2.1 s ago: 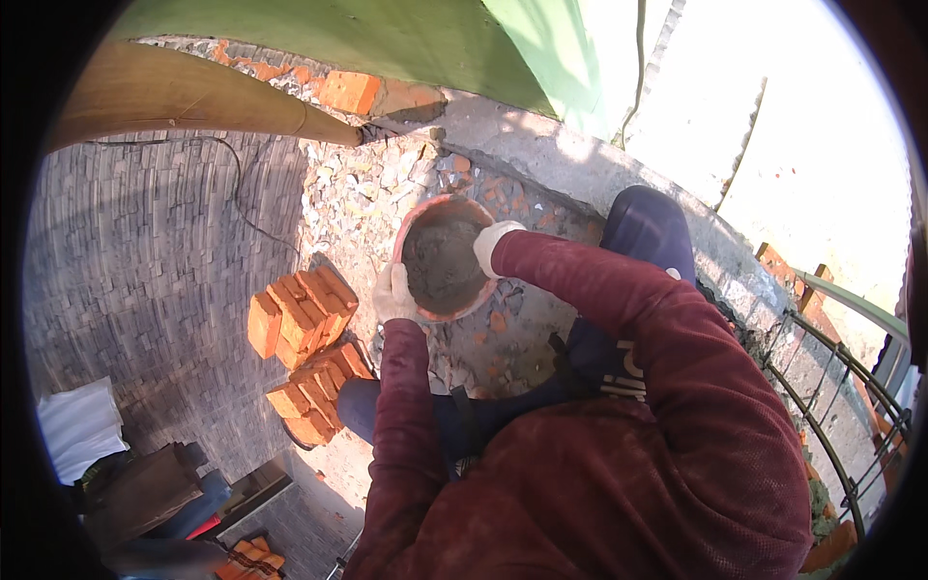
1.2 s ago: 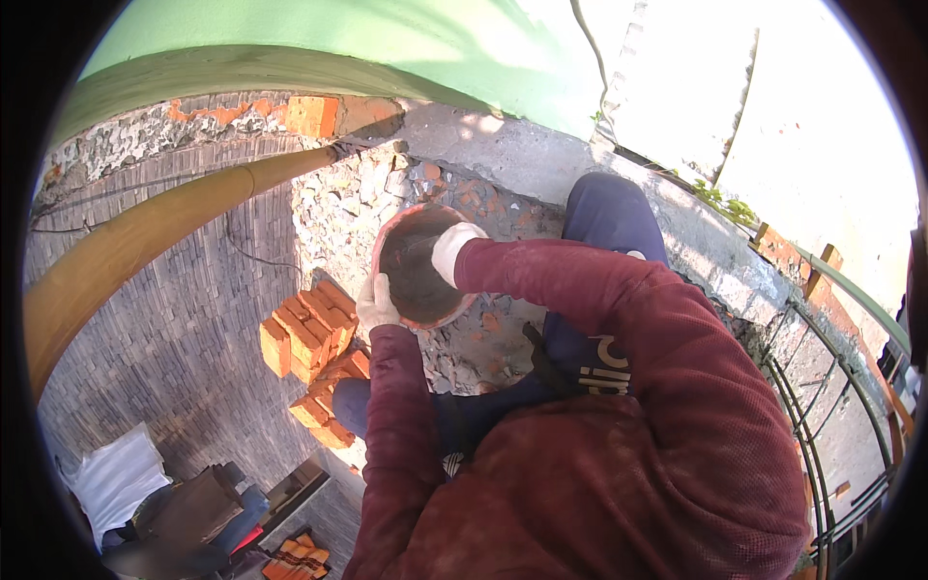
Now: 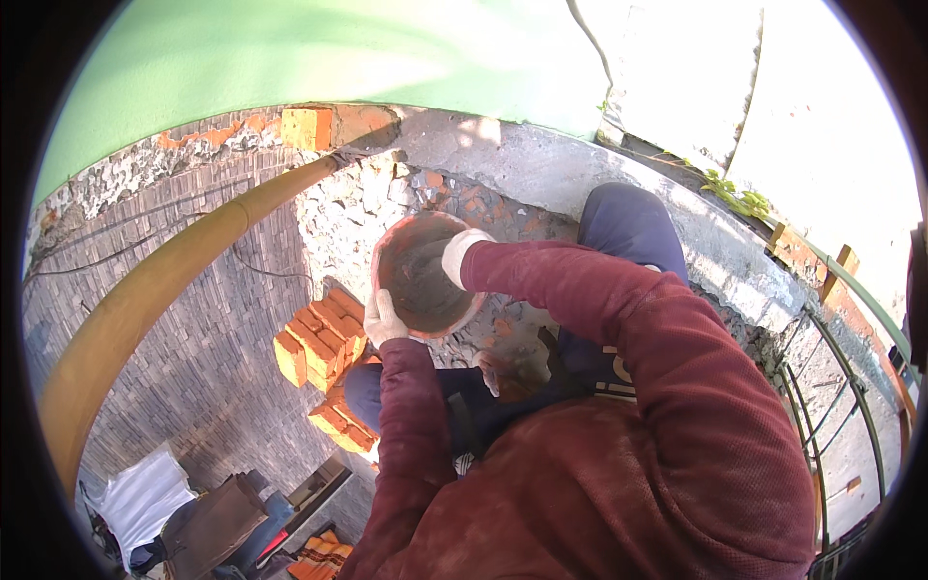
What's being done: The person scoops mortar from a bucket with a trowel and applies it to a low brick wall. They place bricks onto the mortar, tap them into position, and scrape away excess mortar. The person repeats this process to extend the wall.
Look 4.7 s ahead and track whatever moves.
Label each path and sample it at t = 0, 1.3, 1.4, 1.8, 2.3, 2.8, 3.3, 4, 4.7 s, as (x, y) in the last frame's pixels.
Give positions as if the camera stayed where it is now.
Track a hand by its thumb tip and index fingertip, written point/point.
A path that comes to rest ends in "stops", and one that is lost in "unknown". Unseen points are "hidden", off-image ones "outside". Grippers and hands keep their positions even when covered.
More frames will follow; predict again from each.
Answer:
orange mortar bucket: (429, 274) (410, 270) (406, 270) (414, 269) (413, 273) (423, 279) (425, 279) (425, 281) (425, 289)
wooden-handled trowel: (431, 258) hidden hidden (439, 261) (441, 254) (453, 260) (463, 264) (458, 266) (470, 277)
left hand: (380, 292)/(381, 285) (367, 287)/(363, 285) (366, 286)/(362, 285) (368, 289)/(372, 282) (369, 295)/(370, 290) (376, 300)/(378, 295) (383, 297)/(381, 288) (391, 270)/(390, 244) (394, 274)/(395, 255)
right hand: (468, 277)/(465, 273) (439, 288)/(438, 274) (440, 283)/(439, 268) (463, 274)/(463, 256) (739, 261)/(745, 235) (521, 174)/(506, 145) (457, 219)/(464, 191) (482, 282)/(493, 266) (505, 290)/(502, 279)

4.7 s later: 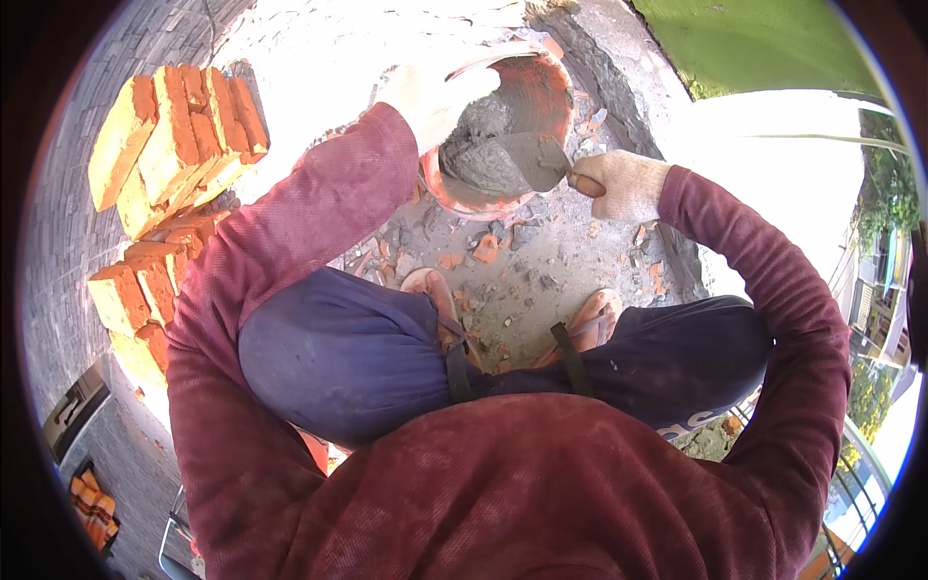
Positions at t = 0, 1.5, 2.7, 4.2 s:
orange mortar bucket: (496, 130) (466, 111) (470, 111) (505, 145)
wooden-handled trowel: (542, 162) (630, 19) (512, 99) (544, 140)
left hand: (491, 78)/(489, 62) (376, 74)/(401, 66) (434, 53)/(442, 31) (499, 104)/(504, 76)
right hand: (598, 203)/(592, 190) (655, 47)/(664, 66) (582, 139)/(566, 103) (594, 173)/(583, 164)

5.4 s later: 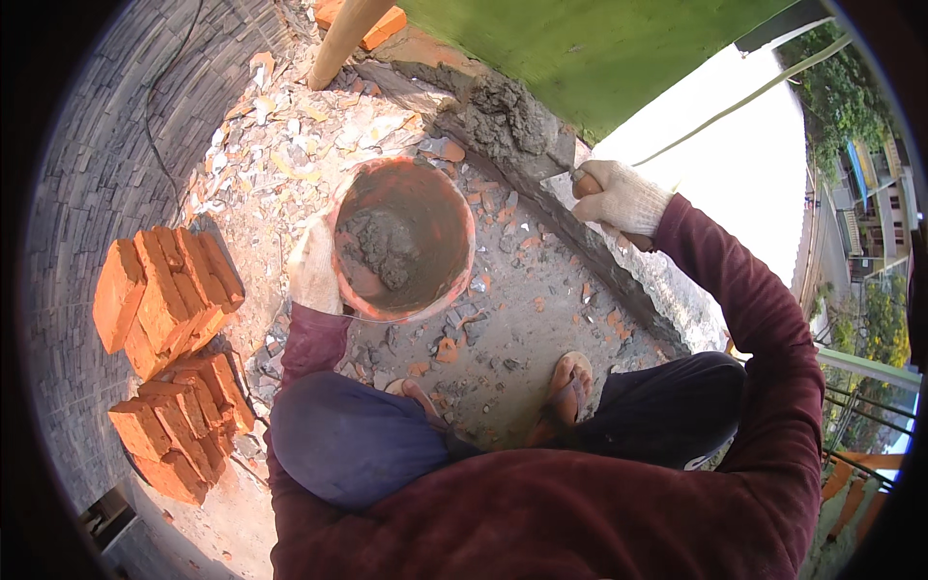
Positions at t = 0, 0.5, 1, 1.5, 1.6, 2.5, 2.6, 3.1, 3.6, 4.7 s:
orange mortar bucket: (402, 239) (404, 242) (408, 243) (407, 238) (412, 238) (405, 239) (413, 236) (417, 226) (422, 228) (371, 241)
wooden-handled trowel: (554, 152) (559, 124) (589, 157) (556, 122) (559, 129) (610, 163) (622, 186) (430, 177) (461, 225) (351, 70)
left hand: (326, 224)/(337, 204) (338, 225)/(343, 207) (346, 226)/(350, 205) (353, 224)/(354, 198) (362, 219)/(363, 192) (355, 219)/(352, 190) (361, 212)/(361, 183) (385, 184)/(386, 162) (405, 184)/(407, 163) (329, 241)/(333, 209)
right hand: (581, 213)/(594, 207) (584, 148)/(596, 164) (614, 173)/(622, 188) (588, 138)/(602, 165) (588, 135)/(608, 163) (646, 192)/(655, 206) (650, 202)/(662, 214) (494, 220)/(479, 194) (520, 243)/(503, 210) (355, 89)/(357, 86)

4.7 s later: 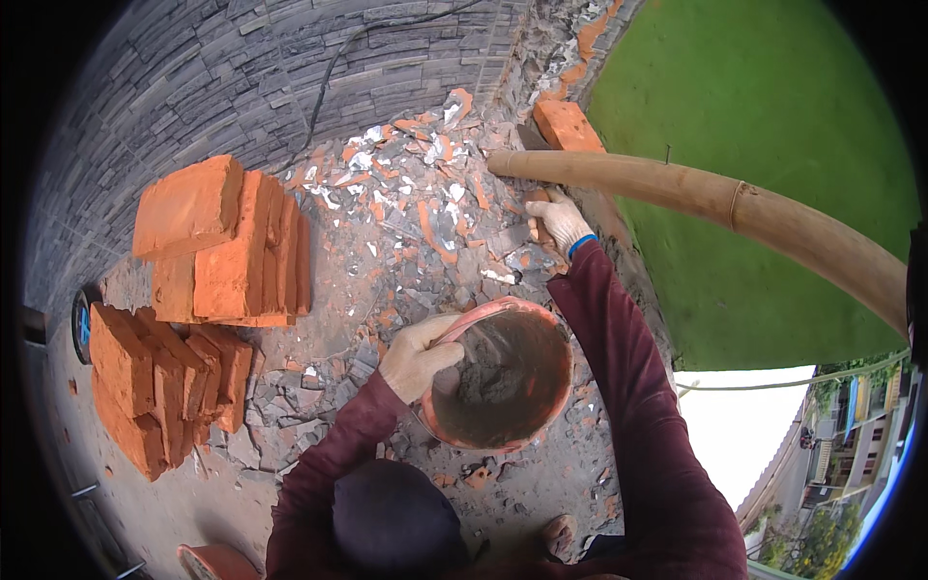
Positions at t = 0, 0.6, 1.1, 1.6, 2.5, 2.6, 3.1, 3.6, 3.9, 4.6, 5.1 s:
orange mortar bucket: (496, 376) (499, 385) (509, 375) (530, 380) (545, 381) (550, 388) (549, 421) (539, 417) (517, 387) (502, 340) (501, 341)
wooden-handled trowel: (535, 181) (557, 206) (654, 303) (544, 393) (570, 370) (570, 346) (548, 406) (513, 425) (514, 423) (648, 271) (645, 235)
left hand: (458, 351)/(470, 319) (463, 359)/(474, 327) (465, 340)/(474, 312) (530, 334)/(533, 306) (544, 347)/(549, 315) (555, 353)/(563, 322) (545, 398)/(562, 371) (516, 399)/(532, 365) (461, 368)/(471, 338) (435, 327)/(439, 295) (432, 328)/(439, 296)
right hand: (529, 203)/(529, 199) (543, 221)/(543, 218) (653, 375)/(652, 351) (582, 417)/(583, 399) (583, 419)/(590, 398) (583, 399)/(592, 379) (567, 447)/(558, 430) (540, 466)/(524, 458) (543, 475)/(522, 464) (649, 315)/(636, 310) (660, 251)/(656, 270)

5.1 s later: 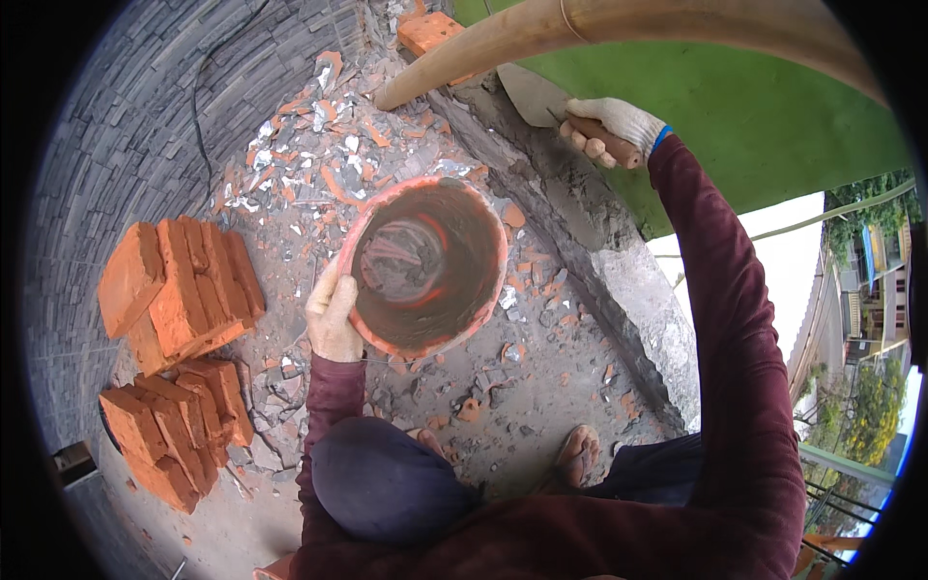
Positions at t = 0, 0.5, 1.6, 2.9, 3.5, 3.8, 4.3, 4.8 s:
orange mortar bucket: (422, 267) (423, 267) (423, 270) (468, 295) (389, 280) (275, 186) (252, 181) (252, 181)
wooden-handled trowel: (544, 104) (551, 153) (591, 179) (488, 275) (473, 303) (584, 176) (579, 176) (608, 339)
left hand: (345, 280)/(348, 247) (351, 278)/(355, 243) (352, 265)/(356, 234) (451, 269)/(460, 236) (313, 287)/(316, 256) (224, 233)/(222, 207) (297, 482)/(302, 404) (419, 544)/(396, 519)
right hand: (569, 115)/(573, 137) (586, 154)/(584, 181) (619, 204)/(623, 217) (529, 318)/(518, 299) (565, 329)/(531, 331) (625, 212)/(605, 229) (608, 209)/(616, 225) (643, 391)/(641, 403)

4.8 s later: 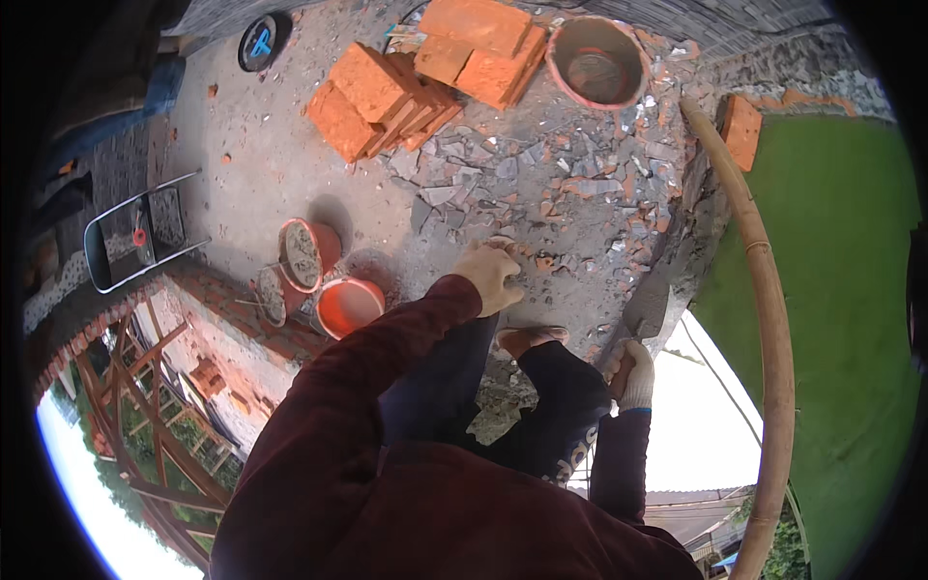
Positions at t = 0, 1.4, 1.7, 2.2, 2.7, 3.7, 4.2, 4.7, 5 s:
wooden-handled trowel: (645, 312) (541, 393) (530, 398) (503, 431) (553, 399) (548, 221) (624, 250) (734, 253) (719, 247)
orange mortar bucket: (307, 252) (309, 255) (312, 245) (458, 204) (536, 198) stops
left hand: (518, 295)/(512, 276) (271, 266)/(282, 268) (276, 259)/(286, 268) (404, 192)/(403, 214) (486, 197)/(487, 204) (500, 430)/(491, 427) (477, 382)/(484, 377) (497, 302)/(507, 295) (497, 305)/(510, 296)
right hand: (633, 339)/(627, 342) (513, 446)/(517, 450) (490, 449)/(494, 453) (483, 489)/(500, 482) (533, 465)/(546, 450) (559, 254)/(564, 247) (622, 298)/(628, 286) (709, 279)/(718, 280) (722, 264)/(714, 276)

